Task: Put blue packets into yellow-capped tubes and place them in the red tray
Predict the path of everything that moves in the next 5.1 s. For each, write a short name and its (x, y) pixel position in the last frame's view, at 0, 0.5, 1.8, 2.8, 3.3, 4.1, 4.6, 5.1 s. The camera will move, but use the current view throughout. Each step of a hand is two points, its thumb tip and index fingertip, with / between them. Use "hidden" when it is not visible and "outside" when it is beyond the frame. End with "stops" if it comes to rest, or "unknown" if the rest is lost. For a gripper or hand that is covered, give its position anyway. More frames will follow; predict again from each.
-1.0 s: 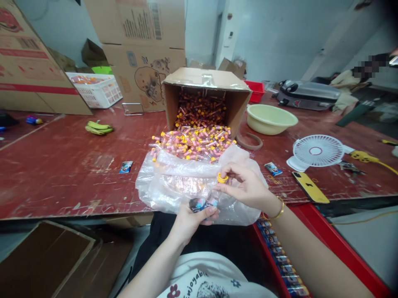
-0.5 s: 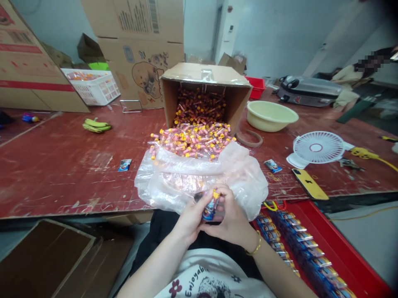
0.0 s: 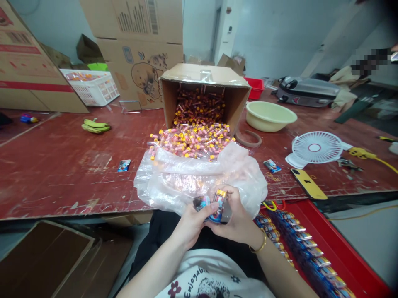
stack of blue packets: (201, 203) (204, 203) (219, 211) hidden hidden (197, 208) (201, 211) (198, 207)
yellow-capped clear tube: (218, 206) (222, 207) (280, 242) hidden hidden hidden hidden hidden
yellow-capped clear tube: hidden hidden hidden hidden hidden (225, 183) (215, 194) (215, 194)
left hand: (219, 204)/(219, 201) (222, 203)/(223, 204) (230, 205)/(230, 198) unknown
right hand: (211, 221)/(219, 192) (214, 220)/(223, 195) (265, 240)/(283, 238) unknown

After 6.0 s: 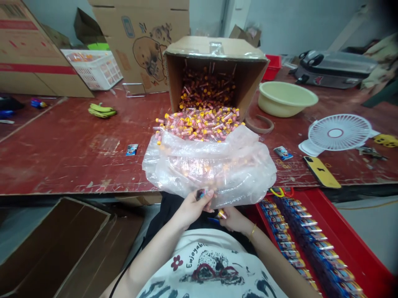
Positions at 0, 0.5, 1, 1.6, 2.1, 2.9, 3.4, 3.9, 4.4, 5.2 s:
stack of blue packets: (200, 195) (214, 211) (211, 198) (211, 194) (214, 186) (218, 195) (229, 196) (230, 198) (213, 187) (200, 185)
yellow-capped clear tube: (221, 215) (239, 216) (250, 175) (231, 180) (230, 196) (264, 191) (287, 230) (288, 233) hidden hidden
left hand: (215, 190)/(212, 203) (234, 230)/(230, 217) (231, 205)/(225, 206) (232, 200)/(228, 196) (233, 185)/(236, 190) (233, 191)/(234, 189) (242, 193)/(243, 189) (241, 194)/(241, 189) (226, 184)/(225, 186) (214, 180)/(215, 185)
right hand: (215, 220)/(215, 212) (230, 217)/(236, 218) (249, 166)/(254, 171) (231, 177)/(237, 173) (220, 208)/(231, 185) (253, 200)/(276, 185) (273, 227)/(293, 231) (272, 227)/(289, 230) (239, 153)/(241, 146) (226, 146)/(231, 141)

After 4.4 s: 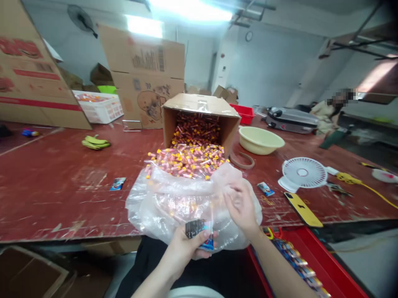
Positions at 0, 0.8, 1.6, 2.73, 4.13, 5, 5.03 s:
stack of blue packets: (200, 233) (188, 229) (193, 236) (199, 231) (219, 237) (183, 227) (181, 227)
yellow-capped clear tube: hidden (212, 188) (209, 214) (222, 228) outside hidden hidden
left hand: (212, 229)/(213, 231) (201, 225)/(202, 229) (207, 229)/(208, 232) (211, 226)/(215, 226) (232, 236)/(230, 228) (194, 221)/(196, 224) (193, 221)/(194, 223)
right hand: (225, 193)/(227, 187) (212, 189)/(216, 184) (211, 209)/(215, 204) (211, 243)/(224, 217) outside (186, 160)/(185, 161) (186, 161)/(186, 161)

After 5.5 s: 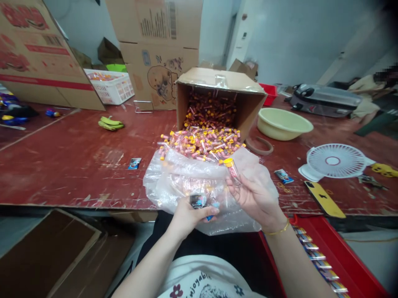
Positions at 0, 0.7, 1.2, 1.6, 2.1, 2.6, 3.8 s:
stack of blue packets: (202, 204) (206, 209) (208, 208) (210, 206) (211, 209) (228, 212) (196, 206)
yellow-capped clear tube: (232, 171) (226, 194) (222, 204) (225, 212) (257, 215) (306, 285) hidden
left hand: (219, 209)/(214, 211) (225, 217)/(218, 213) (224, 203)/(226, 202) (228, 207)/(230, 212) (224, 202)/(226, 200) (245, 215)/(239, 214) (208, 206)/(210, 204)
right hand: (238, 176)/(233, 174) (228, 200)/(231, 187) (222, 212)/(227, 200) (214, 225)/(227, 202) (246, 222)/(264, 205) (290, 285)/(312, 290) (197, 145)/(200, 142)

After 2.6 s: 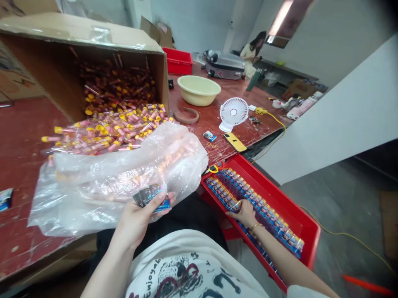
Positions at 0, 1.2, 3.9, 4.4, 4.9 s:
stack of blue packets: (152, 199) (111, 215) hidden (143, 203) (145, 206)
left hand: (167, 193)/(168, 193) (120, 208)/(135, 201) unknown
right hand: (229, 213)/(240, 206) (107, 139)/(111, 134) unknown

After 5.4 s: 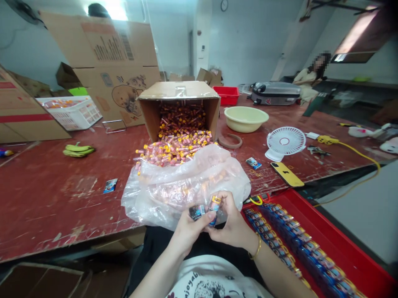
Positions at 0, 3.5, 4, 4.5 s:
stack of blue packets: (197, 213) hidden (192, 223) (203, 217)
yellow-capped clear tube: hidden hidden (222, 190) (232, 201)
right hand: (209, 228)/(215, 204) (175, 145)/(178, 150) (222, 190)/(228, 183) (233, 200)/(237, 197)

